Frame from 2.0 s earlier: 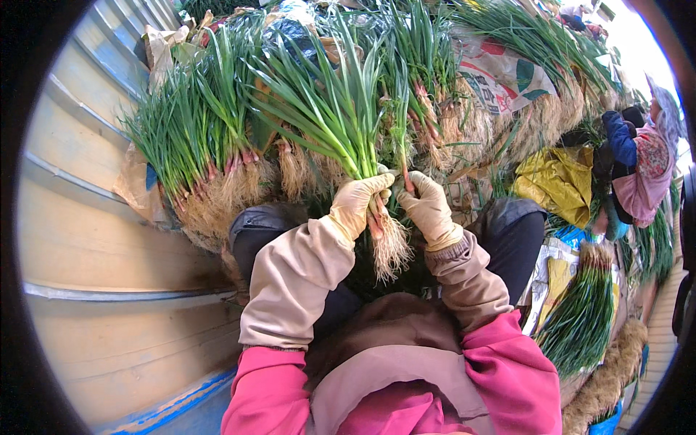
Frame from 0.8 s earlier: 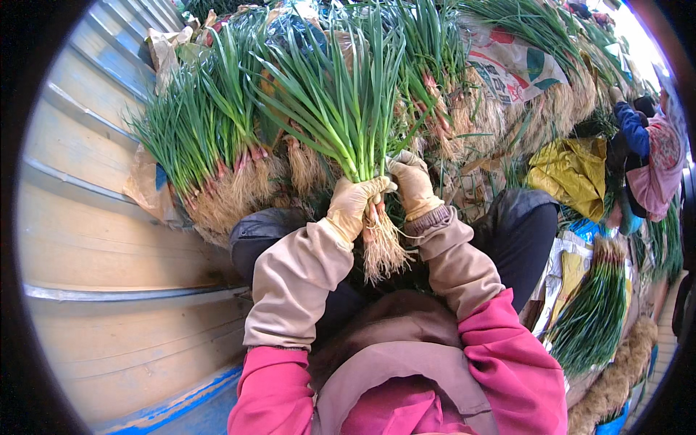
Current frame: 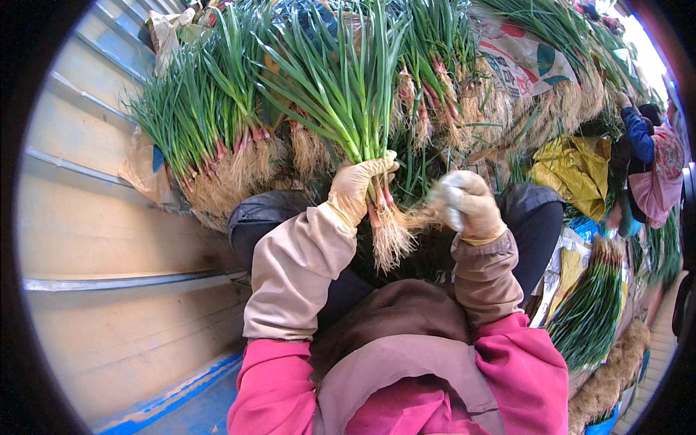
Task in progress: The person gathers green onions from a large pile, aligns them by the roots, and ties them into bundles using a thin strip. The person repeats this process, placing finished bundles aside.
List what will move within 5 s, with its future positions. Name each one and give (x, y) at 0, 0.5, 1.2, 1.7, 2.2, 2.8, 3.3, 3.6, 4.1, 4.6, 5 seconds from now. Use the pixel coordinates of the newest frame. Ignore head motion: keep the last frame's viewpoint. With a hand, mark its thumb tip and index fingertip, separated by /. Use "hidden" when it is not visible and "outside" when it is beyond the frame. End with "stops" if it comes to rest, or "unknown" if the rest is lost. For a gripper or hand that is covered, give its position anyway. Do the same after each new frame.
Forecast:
single green onion: hidden (423, 91) (401, 145) hidden hidden hidden hidden hidden hidden hidden hidden
single green onion: hidden hidden hidden hidden hidden (433, 84) (425, 119) (414, 127) (409, 128) (409, 128) (406, 122)
left hand: (387, 157)/(391, 155) (384, 151)/(386, 141) (401, 155)/(407, 145) (396, 150)/(397, 158) (398, 160)/(398, 168) (395, 149)/(396, 137) (399, 157)/(402, 151) (402, 156)/(405, 151) (402, 157)/(406, 157) (403, 163)/(404, 161) (393, 171)/(397, 162)
right hand: (448, 191)/(439, 198) (426, 110)/(426, 110) (407, 172)/(407, 171) (421, 172)/(419, 156) (402, 146)/(397, 138) (443, 120)/(452, 116) (424, 159)/(428, 160) (416, 172)/(416, 176) (412, 167)/(407, 165) (439, 150)/(429, 155) (409, 146)/(397, 144)

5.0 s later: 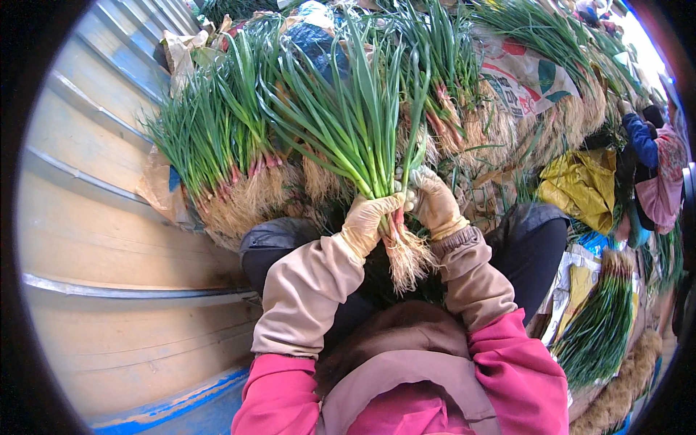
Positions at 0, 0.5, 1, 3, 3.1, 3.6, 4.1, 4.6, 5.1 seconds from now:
single green onion: hidden hidden hidden hidden hidden hidden hidden (442, 110) (427, 176)
left hand: (400, 197)/(403, 189) (405, 200)/(404, 189) (399, 180)/(401, 170) (403, 207)/(405, 199) (403, 207)/(405, 199) (399, 203)/(401, 198) (390, 206)/(394, 198) (401, 207)/(404, 198) (403, 206)/(408, 202)
right hand: (414, 173)/(403, 171) (415, 178)/(418, 177) (439, 133)/(449, 126) (426, 158)/(425, 154) (429, 158)/(424, 155) (418, 147)/(413, 149) (415, 205)/(422, 191) (446, 136)/(447, 137) (435, 174)/(434, 173)

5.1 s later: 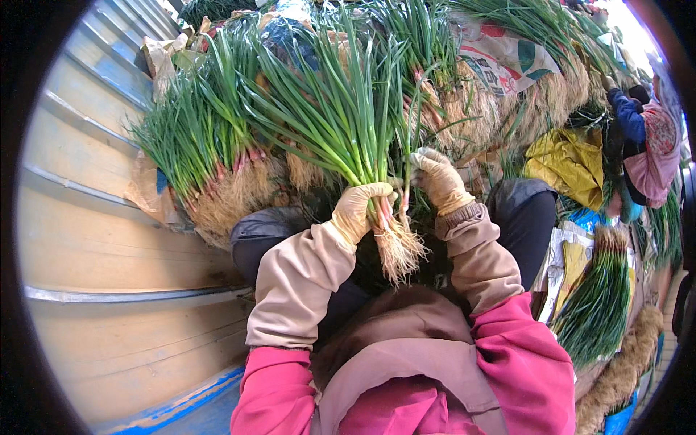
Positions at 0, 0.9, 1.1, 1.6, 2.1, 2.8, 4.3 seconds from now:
left hand: (386, 188)/(391, 184) (395, 188)/(394, 191) (390, 187)/(392, 189) (384, 187)/(392, 181) (385, 187)/(390, 184) (384, 186)/(387, 189) (373, 181)/(382, 173)
right hand: (416, 155)/(415, 155) (410, 157)/(411, 158) (405, 174)/(393, 177) (411, 170)/(411, 172) (394, 153)/(391, 159) (379, 161)/(385, 162) (399, 160)/(388, 163)

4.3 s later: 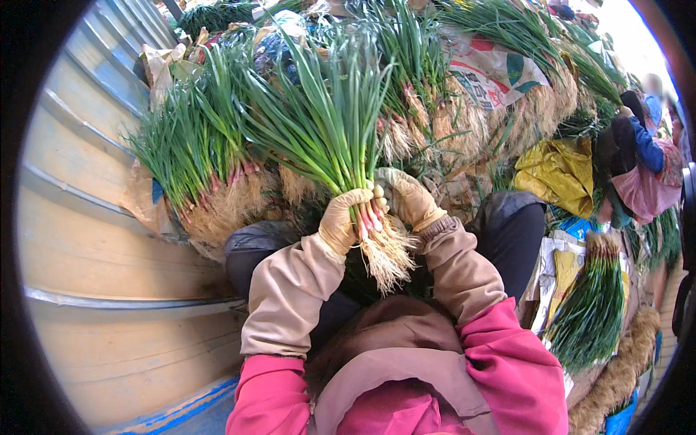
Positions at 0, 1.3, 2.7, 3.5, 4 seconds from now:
bunch of green onions: (341, 154) (352, 163) (290, 95) (216, 136) (216, 132)
left hand: (366, 195)/(375, 188) (378, 204)/(382, 202) (342, 138)/(351, 97) (235, 151)/(237, 157) (226, 140)/(203, 137)
right hand: (391, 175)/(381, 178) (381, 182)/(380, 182) (403, 214)/(391, 208) (392, 234)/(383, 232) (407, 202)/(399, 196)

